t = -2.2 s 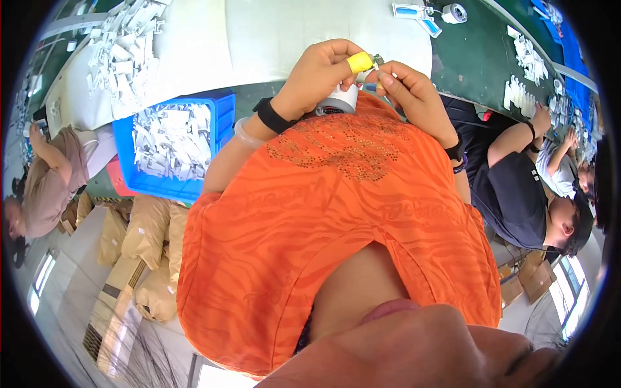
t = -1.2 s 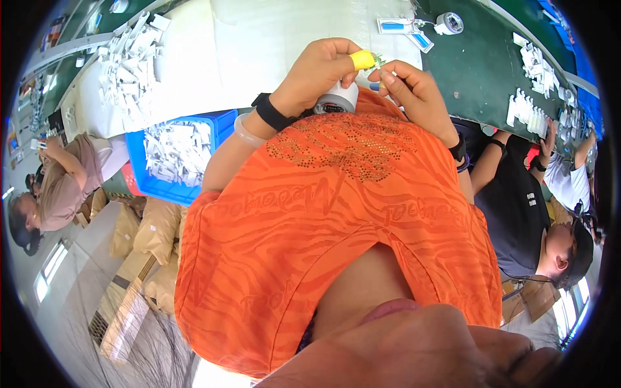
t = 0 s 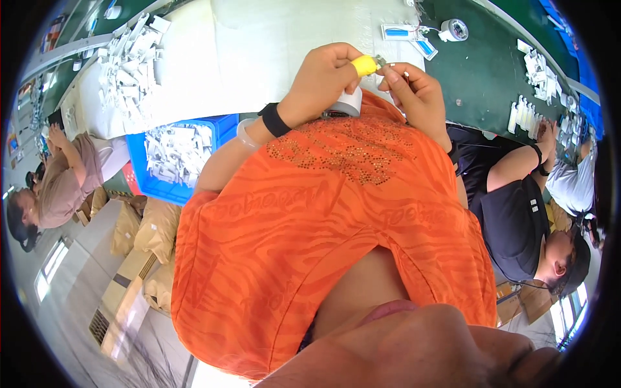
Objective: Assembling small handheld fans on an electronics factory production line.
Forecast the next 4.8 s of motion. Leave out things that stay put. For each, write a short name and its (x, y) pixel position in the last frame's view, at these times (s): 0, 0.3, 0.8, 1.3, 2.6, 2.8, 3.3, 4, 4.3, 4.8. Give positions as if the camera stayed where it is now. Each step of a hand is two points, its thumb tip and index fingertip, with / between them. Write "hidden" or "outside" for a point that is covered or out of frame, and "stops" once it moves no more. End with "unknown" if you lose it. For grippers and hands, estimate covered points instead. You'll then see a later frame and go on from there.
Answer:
small blue battery: hidden hidden (380, 99) (381, 94) (383, 81) (384, 78) (386, 70) hidden hidden hidden
left hand: (367, 70)/(370, 73) (362, 65)/(368, 66) (367, 68)/(370, 73) (370, 73)/(371, 76) (364, 53)/(371, 64) (369, 55)/(378, 70) (368, 59)/(383, 70) (369, 58)/(377, 71) (368, 57)/(377, 72) (367, 50)/(371, 69)
right hand: (391, 73)/(380, 71) (388, 77)/(377, 79) (390, 82)/(380, 86) (392, 85)/(382, 85) (391, 69)/(385, 61) (393, 67)/(388, 50) (394, 62)/(389, 51) (390, 58)/(387, 53) stops

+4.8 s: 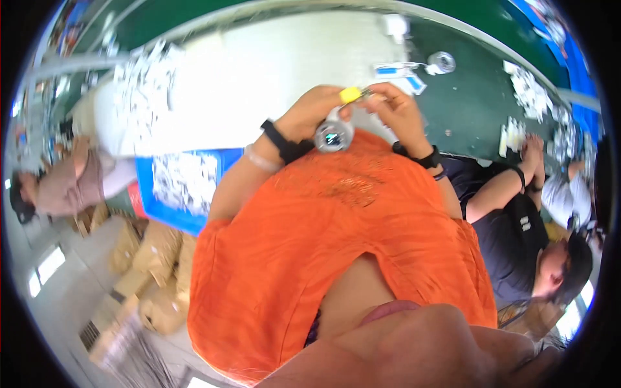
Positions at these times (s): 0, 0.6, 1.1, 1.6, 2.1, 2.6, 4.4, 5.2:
white fan head with small circuit board: (334, 133) (495, 73) hidden hidden hidden hidden hidden hidden
small blue battery: hidden (499, 97) (506, 114) (431, 94) (416, 84) hidden hidden hidden
left hand: (352, 92)/(357, 109) (405, 83)/(412, 95) (373, 79)/(381, 87) (329, 78)/(339, 81) (215, 80)/(226, 75) (180, 105)/(187, 100) (103, 121)/(98, 126) (84, 123)/(76, 128)
right hand: (369, 99)/(367, 94) (505, 81)/(501, 85) (520, 121)/(515, 120) (436, 92)/(443, 86) (422, 92)/(429, 82) (329, 105)/(329, 95) unknown

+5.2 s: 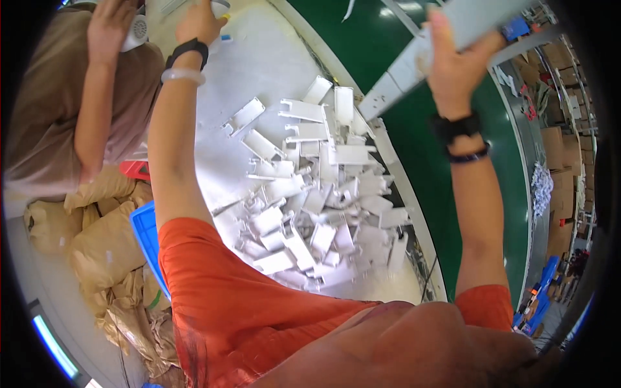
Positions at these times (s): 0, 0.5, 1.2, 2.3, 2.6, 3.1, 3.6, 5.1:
white fan assembly with open battery handle: hidden hidden (387, 341) (385, 337) (387, 351) outside outside outside
white fan assembly with open battery handle: hidden (411, 376) (414, 355) stops
left hand: (223, 16)/outside (374, 333)/(417, 291) (393, 351)/(411, 345) (378, 334)/(386, 327) (384, 355)/(390, 346) outside/(408, 386) outside outside
right hand: (437, 17)/(465, 9) (412, 351)/(412, 342) outside (386, 343)/(389, 339) (381, 355)/(383, 351) outside outside outside

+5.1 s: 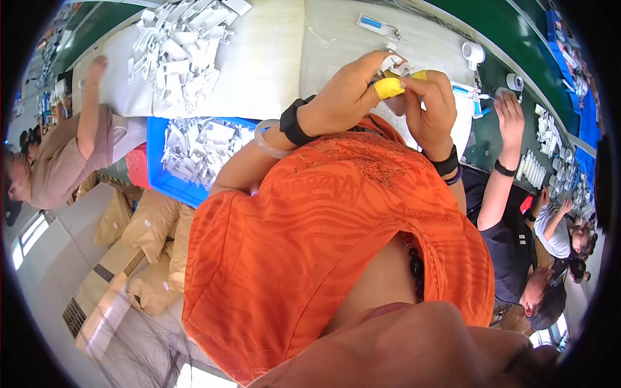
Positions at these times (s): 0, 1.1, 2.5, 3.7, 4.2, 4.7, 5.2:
white fan assembly with open battery handle: (392, 72) outside hidden hidden hidden hidden hidden
white fan assembly with open battery handle: (386, 32) (386, 32) (381, 52) (400, 53) (404, 46) (363, 5) outside
left hand: (391, 81)/(402, 61) outside (383, 43)/(394, 43) (397, 76)/(403, 60) (395, 68)/(408, 55) outside outside
right hand: (402, 88)/(405, 80) (398, 84)/(398, 76) (405, 62)/(409, 54) (408, 73)/(413, 65) (408, 76)/(412, 67) (449, 71)/(447, 61) (474, 76)/(475, 70)

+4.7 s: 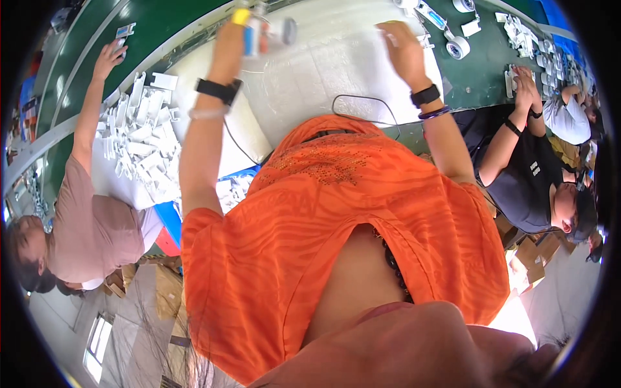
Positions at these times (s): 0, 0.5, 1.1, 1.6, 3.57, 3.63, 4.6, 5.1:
white fan assembly with open battery handle: (262, 33) (154, 25) (143, 25) (122, 26) stops
white fan assembly with open battery handle: (419, 35) (408, 29) (316, 69) (300, 81) (324, 67) (325, 67) (217, 9) (142, 19)
left hand: (246, 19)/(260, 19) (137, 37)/(133, 39) (320, 74)/(320, 47) (305, 81)/(313, 71) (325, 80)/(329, 53) (324, 80)/(330, 55) (205, 10)/(210, 11) (165, 44)/(161, 40)
right hand: (389, 37)/(381, 28) (419, 22)/(417, 16) (332, 66)/(331, 67) (338, 89)/(347, 85) (343, 77)/(338, 70) (344, 77)/(338, 72) (377, 33)/(377, 21) (437, 25)/(441, 21)

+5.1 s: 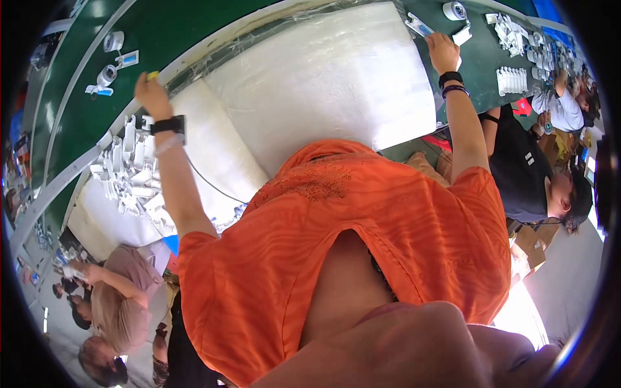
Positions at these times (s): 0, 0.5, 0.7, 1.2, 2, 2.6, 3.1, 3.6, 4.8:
white fan assembly with open battery handle: (427, 32) (366, 76) (338, 133) (298, 121) (316, 131) (326, 130) (329, 130) (329, 135) (177, 45)
left hand: (149, 86)/(144, 81) (328, 95)/(316, 63) (331, 132)/(331, 92) (306, 134)/(302, 105) (317, 144)/(320, 111) (322, 148)/(330, 115) (326, 149)/(333, 121) (337, 152)/(334, 127) (162, 51)/(167, 43)
right hand: (426, 36)/(430, 31) (385, 72)/(378, 74) (351, 130)/(343, 130) (346, 139)/(342, 130) (338, 133)/(338, 133) (344, 135)/(344, 136) (344, 133)/(345, 133) (346, 135)/(346, 137) (434, 38)/(442, 33)

